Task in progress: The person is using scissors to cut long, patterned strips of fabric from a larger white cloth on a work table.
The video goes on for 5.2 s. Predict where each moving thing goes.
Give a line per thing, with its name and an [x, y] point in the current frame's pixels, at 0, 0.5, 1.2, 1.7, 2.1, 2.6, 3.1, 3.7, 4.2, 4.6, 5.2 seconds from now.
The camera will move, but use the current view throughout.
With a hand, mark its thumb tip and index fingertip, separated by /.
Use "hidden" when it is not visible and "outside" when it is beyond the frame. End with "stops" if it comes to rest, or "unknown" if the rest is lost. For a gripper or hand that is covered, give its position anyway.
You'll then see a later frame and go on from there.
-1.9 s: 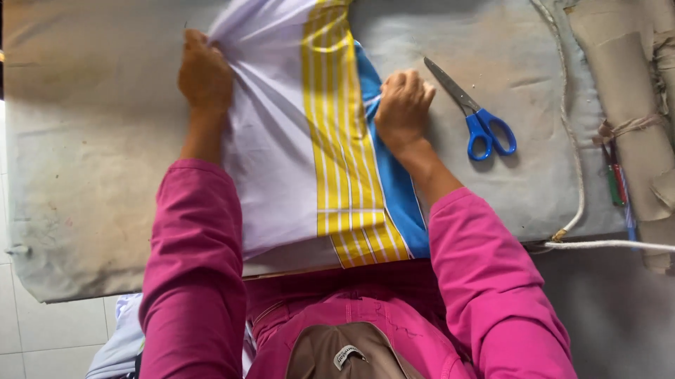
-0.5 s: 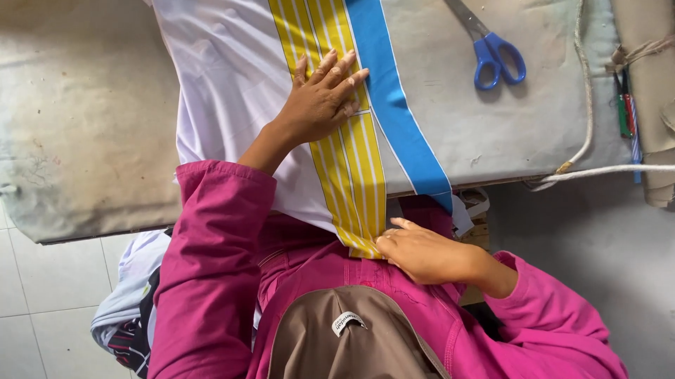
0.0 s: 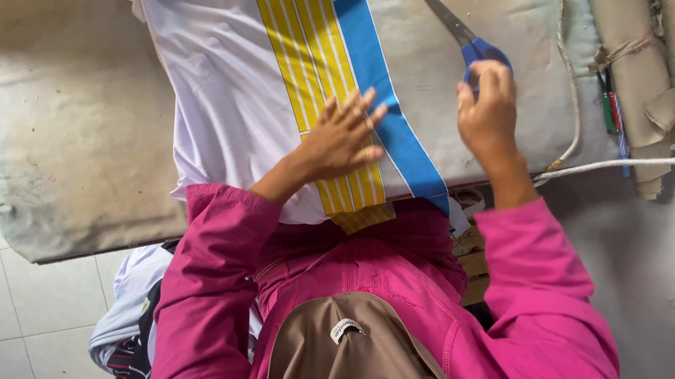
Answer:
blue-handled scissors: [471, 44] [482, 36] [482, 71] [407, 186] [402, 188] [400, 190] [396, 189] [382, 163] [381, 163] [374, 140] [370, 131]
left hand: [383, 149]/[386, 103] [356, 31]/outside [376, 77]/[369, 54] [327, 47]/[323, 24] [349, 125]/[387, 120] [385, 173]/[417, 186] [366, 77]/[358, 83] [299, 28]/[289, 31] [300, 34]/[283, 8] stops
right hand: [464, 84]/[472, 67] [491, 66]/[506, 49] [494, 99]/[485, 96] [418, 203]/[404, 221] [416, 204]/[401, 221] [412, 207]/[397, 225] [409, 205]/[393, 223] [381, 181]/[379, 195] [379, 183]/[380, 195] [372, 153]/[371, 173] [370, 143]/[366, 164]

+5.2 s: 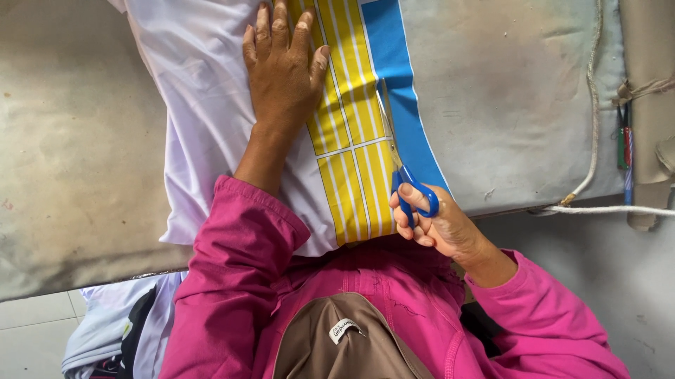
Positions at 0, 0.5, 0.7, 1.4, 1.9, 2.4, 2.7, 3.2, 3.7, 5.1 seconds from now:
blue-handled scissors: [399, 166] [436, 202] [483, 203] [473, 203] [437, 210] [414, 186] [418, 191] [405, 177] [397, 157] [389, 130]
left hand: [324, 49]/[308, 13] [366, 100]/[353, 55] [428, 199]/[437, 156] [382, 234]/[376, 230] [363, 82]/[351, 38] [355, 78]/[345, 31] stops
right hand: [403, 186]/[393, 204] [428, 232]/[424, 231] [449, 230]/[462, 224] [453, 230]/[472, 223] [445, 235]/[434, 245] [421, 205]/[413, 223] [424, 210]/[416, 227] [404, 199]/[407, 211] [399, 179]/[396, 195] [386, 149]/[388, 166]

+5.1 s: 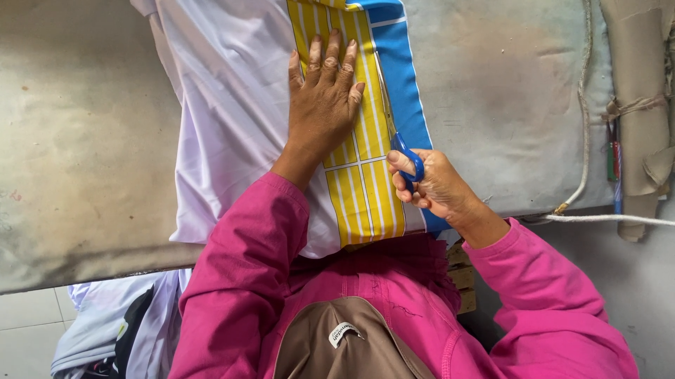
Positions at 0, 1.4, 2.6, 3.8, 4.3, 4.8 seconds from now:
blue-handled scissors: [394, 135] [452, 145] [567, 274] [527, 260] [556, 291] [555, 282]
white cloth with yellow and blue stripes: [301, 130] [301, 130] [310, 127] [228, 132] [295, 104] [364, 99]
left hand: [362, 84]/[353, 42] [362, 86]/[352, 43] [219, 126]/[206, 135] unknown
right hand: [392, 152]/[393, 169] [437, 177]/[437, 180] [537, 300]/[549, 288] [507, 293]/[511, 286] [521, 319]/[527, 310] [528, 305]/[531, 299]

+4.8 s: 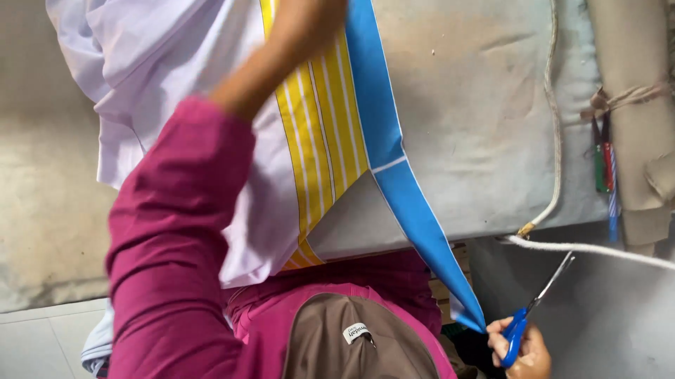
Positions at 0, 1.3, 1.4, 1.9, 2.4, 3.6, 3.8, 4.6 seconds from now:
blue-handled scissors: [527, 310] [414, 266] [389, 266] [380, 268] [393, 298] [367, 256] [362, 249] [351, 221]
white cloth with yellow and blue stripes: [269, 132] [244, 183] [244, 183] [243, 173] [243, 182] [243, 157] stops
left hand: [348, 27]/[349, 27] [292, 180]/[297, 181] [219, 141]/[215, 134] [100, 172]/[96, 174] [89, 189]/[63, 185] [254, 86]/[241, 53] stops
right hand: [493, 334]/[499, 328] [374, 296]/[392, 283] [356, 279]/[377, 273] [346, 281]/[357, 281] [373, 324]/[378, 317] [360, 287]/[367, 297] [357, 279]/[361, 287] [346, 249]/[351, 260]

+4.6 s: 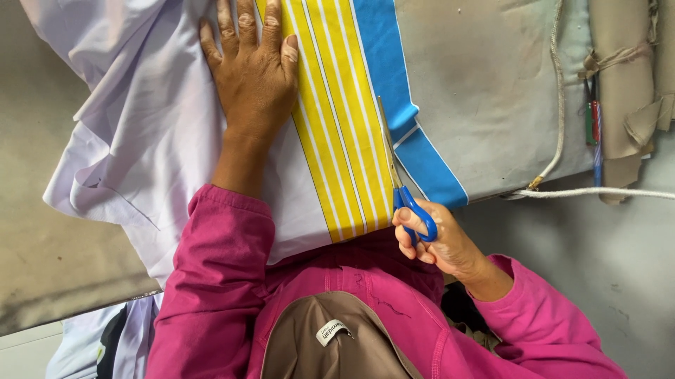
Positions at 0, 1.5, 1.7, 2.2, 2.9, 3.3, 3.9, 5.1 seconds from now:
blue-handled scissors: [399, 184] [390, 155] [386, 142] [384, 142] [375, 114] [371, 93] [369, 87] [357, 37]
right hand: [399, 212]/[399, 224] [392, 181]/[388, 197] [389, 167]/[385, 186] [379, 171]/[384, 185] [372, 141]/[376, 159] [370, 116]/[369, 139] [364, 111]/[370, 131] [355, 55]/[355, 86]

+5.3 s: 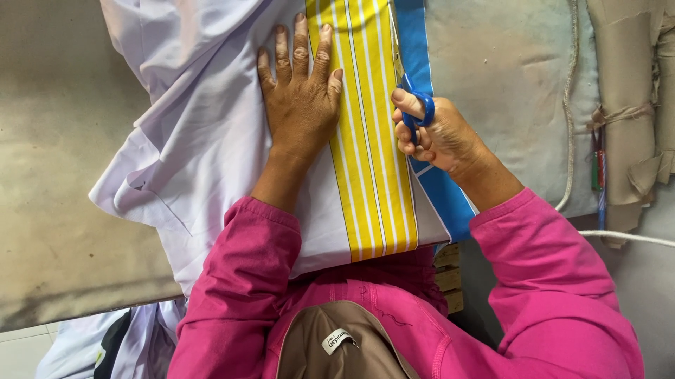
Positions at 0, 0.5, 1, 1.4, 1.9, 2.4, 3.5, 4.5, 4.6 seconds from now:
blue-handled scissors: [402, 76] [402, 52] [400, 60] [399, 33] [397, 25] [395, 13] [488, 20] [507, 40] [507, 40]
white cloth with yellow and blue stripes: [282, 147] [282, 147] [282, 147] [282, 147] [282, 147] [282, 147] [282, 147] [309, 158] [308, 156]
left hand: [338, 72]/[326, 26] [338, 72]/[325, 24] [340, 72]/[326, 24] [339, 71]/[325, 24] [339, 71]/[325, 24] [339, 71]/[325, 24] [317, 78]/[305, 41] [181, 238]/[135, 211] [176, 268]/[150, 237]
right hand: [399, 93]/[394, 117] [401, 67]/[393, 98] [393, 74]/[393, 98] [394, 46]/[390, 78] [392, 39]/[385, 69] [384, 23]/[386, 54] [503, 46]/[512, 35] [471, 235]/[475, 237] [496, 256]/[497, 254]

